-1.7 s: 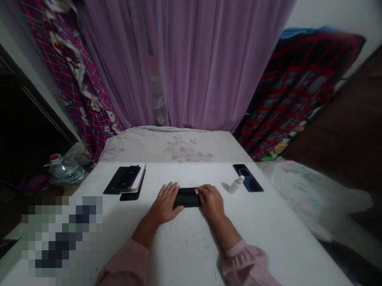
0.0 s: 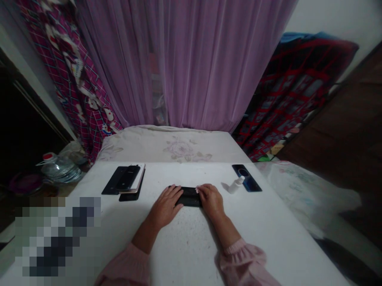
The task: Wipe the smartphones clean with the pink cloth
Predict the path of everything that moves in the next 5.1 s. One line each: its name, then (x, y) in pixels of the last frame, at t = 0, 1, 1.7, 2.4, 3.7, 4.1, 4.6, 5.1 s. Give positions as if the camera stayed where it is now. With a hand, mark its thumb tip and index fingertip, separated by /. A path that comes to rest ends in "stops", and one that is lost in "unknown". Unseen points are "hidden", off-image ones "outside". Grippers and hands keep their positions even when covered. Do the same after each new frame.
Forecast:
small pink cloth: (198, 191) (206, 192) (204, 191) (202, 190) (201, 192) (198, 201) (201, 192) (182, 192)
left hand: (182, 204)/(184, 192) (161, 183)/(167, 179) (185, 204)/(182, 186) (184, 204)/(182, 186) (185, 204)/(183, 186) (185, 204)/(182, 186) (180, 204)/(175, 184) (179, 204)/(176, 184)
right hand: (201, 190)/(197, 189) (206, 189)/(205, 189) unknown

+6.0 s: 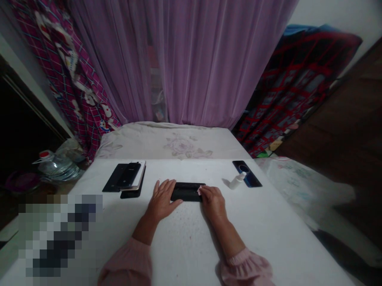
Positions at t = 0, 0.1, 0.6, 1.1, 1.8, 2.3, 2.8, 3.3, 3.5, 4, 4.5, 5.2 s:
small pink cloth: (199, 191) (202, 191) (200, 196) (201, 183) (202, 184) (183, 186) (196, 184) (202, 186) (194, 189) (203, 196) (191, 198) (200, 184)
right hand: (201, 191)/(196, 189) (204, 192)/(198, 190) (201, 196)/(196, 194) (204, 183)/(200, 182) (205, 185)/(200, 183) (185, 186)/(181, 186) (197, 186)/(194, 183) (205, 188)/(200, 184) (197, 192)/(192, 189) (205, 198)/(199, 194) (195, 199)/(189, 199) (202, 183)/(198, 182)

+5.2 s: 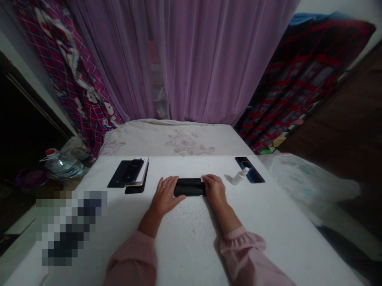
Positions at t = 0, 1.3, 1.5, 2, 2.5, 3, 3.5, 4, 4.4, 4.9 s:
small pink cloth: (203, 180) (189, 182) (181, 184) (204, 185) (194, 195) (192, 182) (193, 181) (208, 181) (209, 197) (207, 181)
right hand: (205, 179)/(201, 178) (191, 182)/(187, 182) (184, 185)/(178, 184) (206, 185)/(200, 184) (197, 196)/(191, 195) (195, 182)/(190, 181) (195, 182)/(190, 181) (209, 181)/(204, 180) (213, 197)/(206, 194) (210, 183)/(205, 180)

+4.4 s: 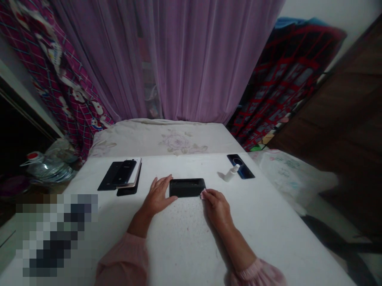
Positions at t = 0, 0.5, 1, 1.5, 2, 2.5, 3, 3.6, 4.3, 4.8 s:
small pink cloth: (203, 195) (201, 180) (189, 193) (204, 191) (190, 180) (194, 190) (190, 189) (189, 192) (178, 192) (183, 180)
right hand: (206, 195)/(200, 192) (204, 181)/(199, 178) (192, 194)/(187, 193) (207, 192)/(200, 190) (193, 181)/(187, 180) (196, 192)/(191, 190) (191, 190)/(185, 188) (193, 192)/(187, 190) (181, 194)/(176, 192) (187, 182)/(181, 180)

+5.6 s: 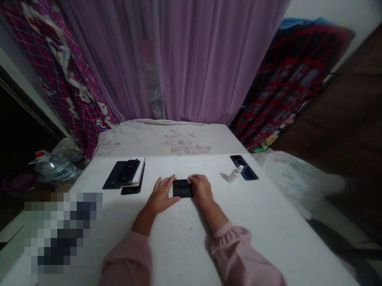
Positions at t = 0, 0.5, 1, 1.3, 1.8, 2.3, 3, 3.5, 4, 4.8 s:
black smartphone: (190, 188) (191, 188) (191, 187) (191, 190) (191, 195) (188, 196) (192, 190) stops
small pink cloth: (189, 180) (196, 190) (186, 194) (211, 193) (208, 193) (195, 190) (186, 187) (204, 186) stops
left hand: (178, 197)/(176, 175) (178, 197)/(176, 175) (178, 196)/(176, 176) (176, 199)/(175, 178) (183, 207)/(178, 186) (181, 207)/(179, 187) (183, 200)/(180, 183) (183, 199)/(179, 181) stops
right hand: (192, 180)/(187, 179) (199, 190)/(193, 189) (191, 194)/(183, 193) (215, 196)/(210, 191) (212, 196)/(206, 191) (197, 190)/(192, 189) (189, 189)/(184, 187) (206, 188)/(200, 186) stops

